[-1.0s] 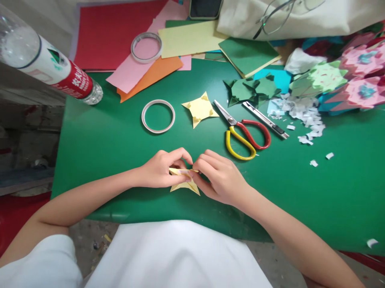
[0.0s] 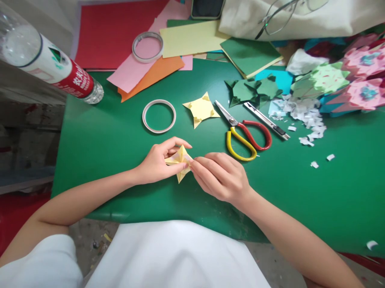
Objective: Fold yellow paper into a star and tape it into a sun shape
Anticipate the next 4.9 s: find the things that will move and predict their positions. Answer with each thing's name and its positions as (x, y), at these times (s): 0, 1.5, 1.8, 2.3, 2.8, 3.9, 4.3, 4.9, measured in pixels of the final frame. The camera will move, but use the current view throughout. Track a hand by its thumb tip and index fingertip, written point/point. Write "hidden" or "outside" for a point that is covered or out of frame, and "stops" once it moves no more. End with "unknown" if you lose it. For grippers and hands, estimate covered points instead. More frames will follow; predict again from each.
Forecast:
right hand: (193, 166)/(191, 165) (192, 161)/(196, 168) (192, 162)/(198, 172) (194, 163)/(198, 172) (194, 162)/(194, 168) (194, 163)/(198, 173) stops

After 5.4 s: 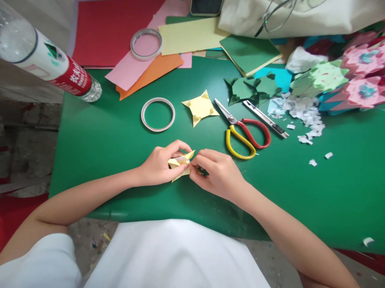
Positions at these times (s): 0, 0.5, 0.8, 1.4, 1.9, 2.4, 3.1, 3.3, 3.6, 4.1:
yellow folded paper star: (182, 165) (183, 165) (182, 164) (183, 165) (182, 165) (185, 165) (184, 163) (184, 163) (184, 163) (187, 172)
small white tape backing piece: (188, 162) (189, 163) (188, 162) (188, 161) (188, 162) (199, 154) hidden hidden hidden hidden
left hand: (187, 165)/(190, 154) (186, 166)/(190, 157) (186, 165)/(188, 156) (185, 164)/(188, 155) (186, 165)/(189, 156) (186, 164)/(187, 154) (187, 162)/(188, 149) (187, 162)/(188, 148) (188, 163)/(187, 148) (188, 174)/(196, 154)
right hand: (195, 163)/(198, 173) (194, 164)/(200, 173) (195, 163)/(196, 171) (194, 163)/(197, 171) (195, 163)/(197, 173) (206, 154)/(206, 162) (300, 117)/(310, 112) (293, 124)/(303, 114) (274, 115)/(274, 115) (195, 166)/(200, 172)

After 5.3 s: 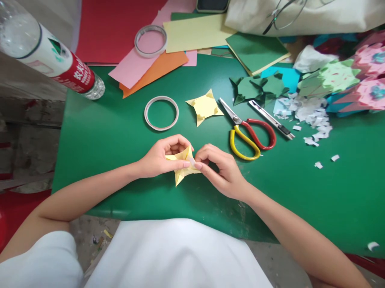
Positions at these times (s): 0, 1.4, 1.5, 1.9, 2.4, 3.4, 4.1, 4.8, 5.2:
yellow folded paper star: (205, 106) (205, 106) (205, 106) (205, 106) (205, 106) (205, 106) (205, 106) (203, 105) (195, 132)
small white tape backing piece: (192, 161) hidden hidden (194, 167) (196, 166) (213, 146) hidden hidden hidden
left hand: (193, 167)/(190, 153) (192, 164)/(189, 153) (192, 165)/(189, 152) (192, 167)/(190, 153) (192, 167)/(190, 153) (192, 165)/(188, 152) (189, 161)/(189, 148) (190, 158)/(184, 143) (184, 159)/(181, 148)
right hand: (195, 163)/(198, 168) (196, 160)/(203, 171) (197, 160)/(202, 171) (197, 163)/(201, 173) (199, 164)/(203, 175) (220, 147)/(218, 153) (307, 117)/(319, 119) (205, 139)/(200, 117) (206, 153)/(201, 148)

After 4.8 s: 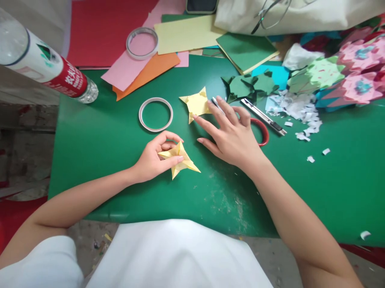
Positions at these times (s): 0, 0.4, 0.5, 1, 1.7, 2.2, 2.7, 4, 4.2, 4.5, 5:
yellow folded paper star: (179, 158) (178, 158) (178, 160) (176, 170) (191, 160) (192, 154) (191, 154) stops
yellow folded paper star: (197, 105) (190, 131) (187, 140) (187, 152) (188, 149) stops
left hand: (186, 158)/(180, 143) (179, 159)/(176, 148) (177, 160)/(175, 155) (176, 170)/(179, 175) (169, 165)/(179, 153) (172, 155)/(176, 157) (172, 154)/(175, 159) (172, 155)/(181, 150) (173, 154)/(181, 150) (173, 155)/(182, 150) (174, 154)/(186, 145)
right hand: (200, 138)/(195, 117) (202, 152)/(196, 148) (200, 157)/(197, 157) (205, 167)/(198, 165) (210, 159)/(210, 169) (210, 151)/(211, 160) (209, 150)/(212, 160) (206, 149)/(209, 158) (206, 149)/(208, 156) (205, 152)/(194, 148) (201, 155)/(194, 150)

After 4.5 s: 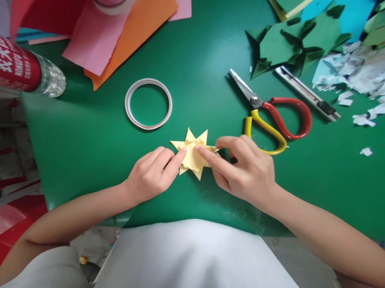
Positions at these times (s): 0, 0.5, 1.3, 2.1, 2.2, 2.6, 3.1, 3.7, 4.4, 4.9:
left hand: (175, 157)/(186, 150) (176, 157)/(190, 144) (184, 165)/(186, 164) (184, 163)/(185, 162) (184, 163)/(185, 162) (183, 162)/(177, 163) (178, 158)/(176, 162) (177, 159)/(177, 160) (178, 158)/(177, 156) (186, 173)/(193, 164)
right hand: (216, 153)/(202, 148) (211, 156)/(201, 149) (205, 165)/(201, 159) (193, 167)/(194, 168) (193, 167)/(194, 168) (193, 168)/(195, 169) (191, 168)/(191, 163) (190, 166)/(193, 165) (191, 170)/(194, 166) (204, 163)/(205, 168)

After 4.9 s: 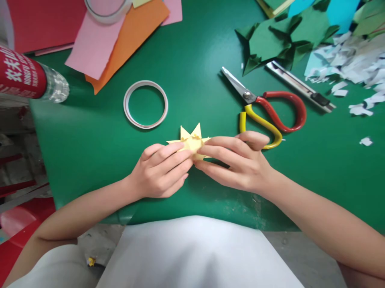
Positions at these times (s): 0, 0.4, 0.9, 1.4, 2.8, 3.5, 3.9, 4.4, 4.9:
left hand: (185, 169)/(191, 160) (188, 175)/(198, 159) (192, 178)/(201, 156) (195, 176)/(202, 153) (186, 172)/(201, 155) (185, 179)/(194, 162) (183, 175)/(195, 159) (184, 173)/(188, 153) (186, 174)/(187, 152)
right hand: (201, 158)/(203, 164) (209, 151)/(213, 149) (208, 148)/(211, 151) (207, 148)/(210, 151) (206, 151)/(208, 148) (206, 158)/(209, 155) (203, 156)/(203, 151) (198, 162)/(194, 149) (187, 163)/(193, 144)

